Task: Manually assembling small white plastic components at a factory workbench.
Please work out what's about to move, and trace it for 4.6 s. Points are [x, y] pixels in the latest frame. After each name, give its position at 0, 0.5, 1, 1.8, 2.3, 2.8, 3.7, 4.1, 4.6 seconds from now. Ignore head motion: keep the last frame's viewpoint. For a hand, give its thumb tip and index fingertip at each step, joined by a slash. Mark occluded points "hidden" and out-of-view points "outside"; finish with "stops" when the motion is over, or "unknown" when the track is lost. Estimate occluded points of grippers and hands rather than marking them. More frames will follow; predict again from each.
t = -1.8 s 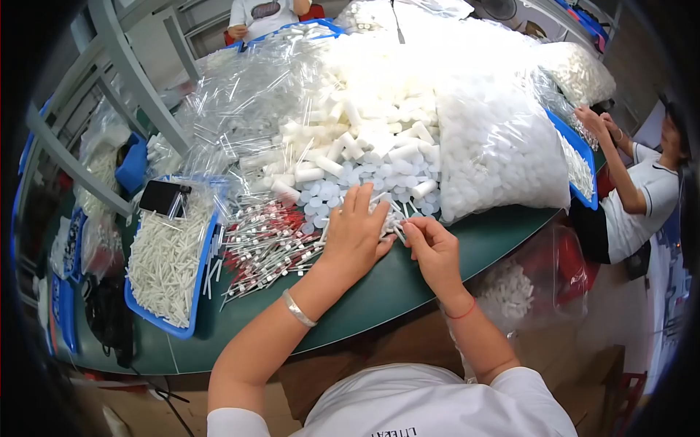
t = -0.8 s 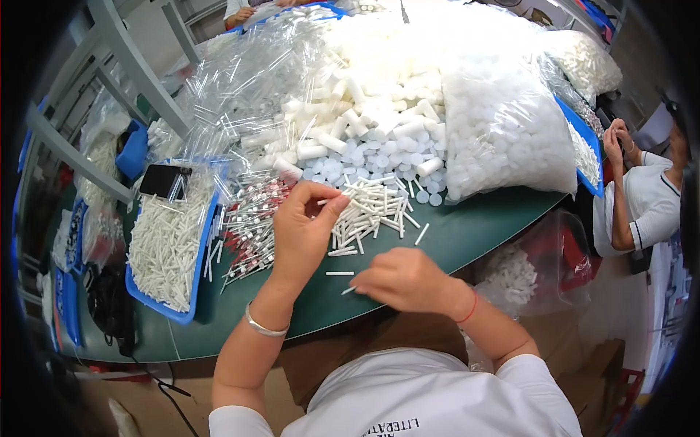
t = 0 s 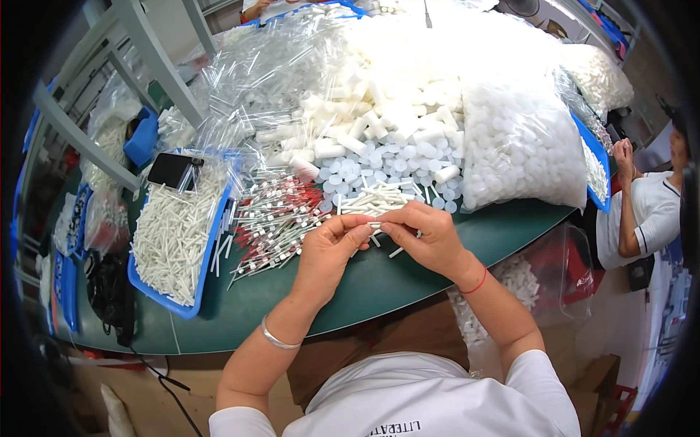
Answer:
thin white sleeve: [370, 224] [373, 228] [376, 227] [431, 170] [421, 187] [413, 193] [423, 178] [437, 163] [411, 173]
red-tipped metal pin: [381, 224] [383, 227] [391, 207] [403, 174] [391, 188] [390, 197] hidden hidden hidden
translucent round cap: hidden hidden hidden hidden [367, 189] [378, 196] [394, 184] [407, 165] [413, 153]
left hand: [367, 229]/[370, 220] [366, 230]/[368, 222] [366, 235]/[370, 225] [354, 180]/[353, 169] [359, 191]/[366, 178] [371, 202]/[373, 189] [393, 188]/[387, 176] [400, 165]/[400, 159] [371, 158]/[374, 140]
right hand: [387, 228]/[385, 221] [379, 236]/[379, 218] [380, 227]/[369, 207] [412, 177]/[409, 173] [400, 195]/[399, 184] [393, 204]/[394, 194] [407, 185]/[401, 179] [419, 170]/[412, 163] [432, 160]/[420, 159]

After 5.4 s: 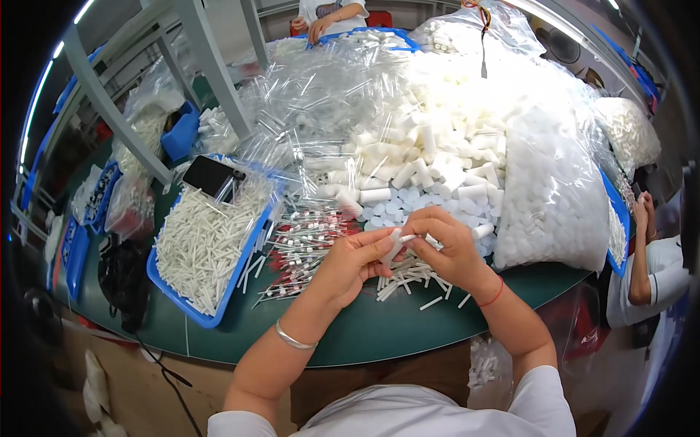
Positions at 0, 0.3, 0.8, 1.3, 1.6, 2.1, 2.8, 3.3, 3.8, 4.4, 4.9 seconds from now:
white plastic cylinder: [392, 246] [390, 238] [384, 251] [418, 224] [428, 207] [397, 255] [411, 255] [406, 253] [407, 262] [389, 254] [472, 350]
clear plastic tube: hidden hidden hidden hidden [382, 204] [378, 258] hidden hidden hidden [387, 223] hidden
left hand: [386, 238]/[397, 231] [386, 235]/[388, 227] [393, 250]/[382, 222] [361, 178]/[349, 151] [382, 214]/[390, 187] [404, 260]/[392, 246] [403, 246]/[413, 250] [394, 238]/[405, 268] [398, 249]/[401, 279] [379, 219]/[404, 246] [475, 312]/[493, 342]
right hand: [411, 240]/[409, 231] [417, 238]/[413, 228] [407, 261]/[393, 237] [415, 232]/[417, 214] [428, 218]/[425, 198] [408, 259]/[400, 244] [405, 265]/[392, 244] [404, 259]/[389, 241] [402, 272]/[374, 253] [405, 284]/[399, 224] [468, 367]/[488, 328]

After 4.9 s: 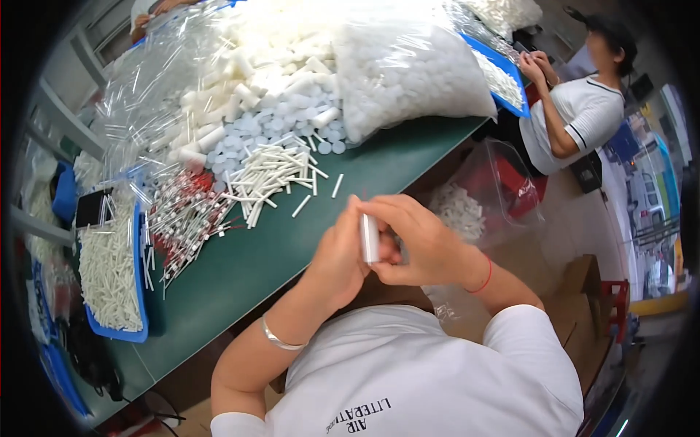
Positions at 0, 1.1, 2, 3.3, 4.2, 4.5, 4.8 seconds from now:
thin white sleeve: hidden hidden hidden [272, 180] [281, 197] [285, 182] [297, 148]
red-tipped metal pin: hidden hidden [174, 187] [281, 170] hidden hidden hidden
left hand: [352, 198]/[391, 221] [310, 192]/[316, 174] [323, 198]/[322, 188] [270, 186]/[271, 175] [288, 210]/[287, 204] [282, 184]/[275, 178] [243, 164]/[242, 157]
right hand: [378, 258]/[365, 205] [166, 217]/[159, 211] [178, 182]/[180, 179] [289, 173]/[286, 164] [296, 204]/[274, 189] [301, 193]/[284, 181] [300, 164]/[298, 153]

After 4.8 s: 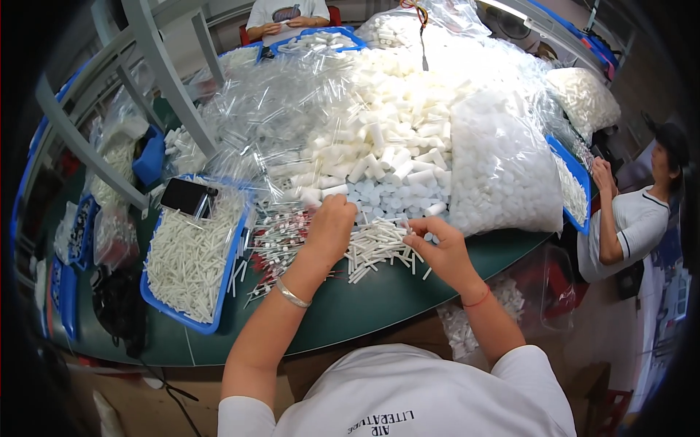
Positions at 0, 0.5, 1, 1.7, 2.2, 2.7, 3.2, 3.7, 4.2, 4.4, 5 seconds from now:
thin white sleeve: [409, 227] [421, 215] [423, 228] [408, 243] [403, 232] [428, 209] [406, 219] [382, 230] hidden hidden hidden
red-tipped metal pin: hidden [398, 225] [400, 231] [392, 247] hidden hidden hidden hidden hidden hidden hidden
translucent round cap: hidden [375, 232] [379, 241] [382, 250] [379, 240] [405, 212] [400, 214] hidden hidden hidden hidden
white plastic cylinder: hidden hidden hidden hidden hidden hidden [356, 205] [367, 234] [363, 250] [353, 259] [373, 232]
left hand: [352, 217]/[354, 211] [364, 233]/[370, 225] [369, 242]/[376, 233] [375, 251]/[380, 243] [378, 248]/[372, 235] [373, 208]/[369, 200] [355, 211]/[352, 200] [362, 237]/[368, 230] [368, 253]/[362, 236] [366, 255]/[355, 233] [261, 208]/[245, 191]
right hand: [408, 241]/[409, 232] [403, 226]/[403, 218] [405, 235]/[407, 225] [390, 251]/[390, 244] [388, 240]/[386, 235] [410, 211]/[408, 209] [409, 211]/[402, 208] [381, 237]/[380, 227] [387, 246]/[377, 235] [375, 262]/[358, 242] [375, 241]/[371, 223]

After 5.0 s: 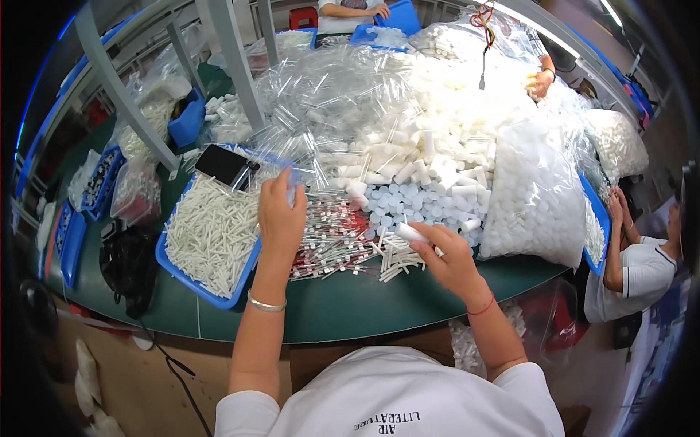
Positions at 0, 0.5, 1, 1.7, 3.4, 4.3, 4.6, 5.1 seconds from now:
white plastic cylinder: [413, 235] [414, 244] [406, 268] [410, 280] hidden hidden hidden hidden
clear plastic tube: [292, 186] [386, 242] hidden hidden hidden hidden hidden hidden
left hand: [302, 191]/[289, 171] [399, 252]/[397, 235] [409, 263]/[399, 276] [399, 270]/[398, 294] [448, 281]/[449, 270] [441, 267]/[444, 251] [432, 276]/[440, 267] [390, 287]/[392, 280]
right hand: [414, 245]/[413, 226] [418, 256]/[414, 235] [409, 279]/[407, 240] [406, 283]/[381, 269] [472, 361]/[486, 345] [355, 235]/[357, 230] [371, 230]/[374, 225] [357, 238]/[359, 234]

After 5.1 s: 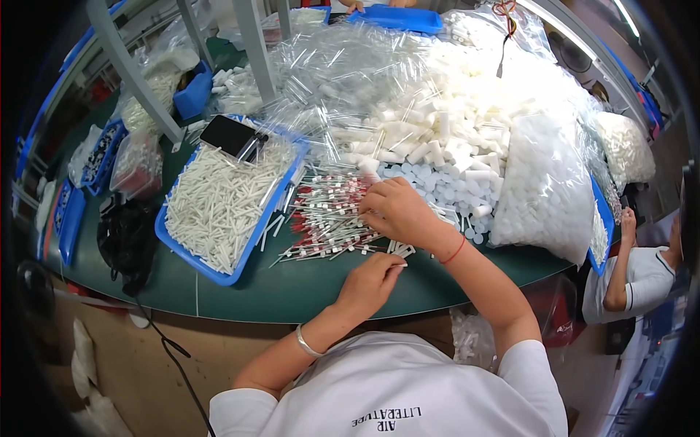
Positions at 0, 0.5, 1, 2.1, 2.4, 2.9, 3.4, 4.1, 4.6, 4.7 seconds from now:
thin white sleeve: [400, 263] [390, 253] [388, 262] [460, 217] [477, 212] [467, 219] [452, 228] [449, 218] [473, 200] [471, 202]
red-tipped metal pin: hidden [405, 250] [398, 263] [447, 223] [453, 209] [445, 216] [431, 226] hidden hidden hidden
translucent round cap: hidden hidden hidden hidden [410, 187] [419, 213] [420, 225] [428, 220] [449, 202] [446, 204]
left hand: [398, 269]/[401, 261] [382, 256]/[387, 249] [386, 266]/[385, 258] [388, 196]/[391, 194] [404, 195]/[408, 182] [419, 222]/[420, 200] [416, 233]/[418, 215] [423, 228]/[427, 211] [378, 155]/[372, 138] [365, 152]/[362, 136]
right hand: [368, 216]/[369, 212] [413, 250]/[407, 244] [404, 272]/[392, 254] [446, 227]/[447, 221] [460, 214]/[458, 207] [449, 223]/[451, 214] [435, 233]/[435, 223] [437, 221]/[432, 213] [458, 198]/[453, 198] [459, 200]/[454, 200]

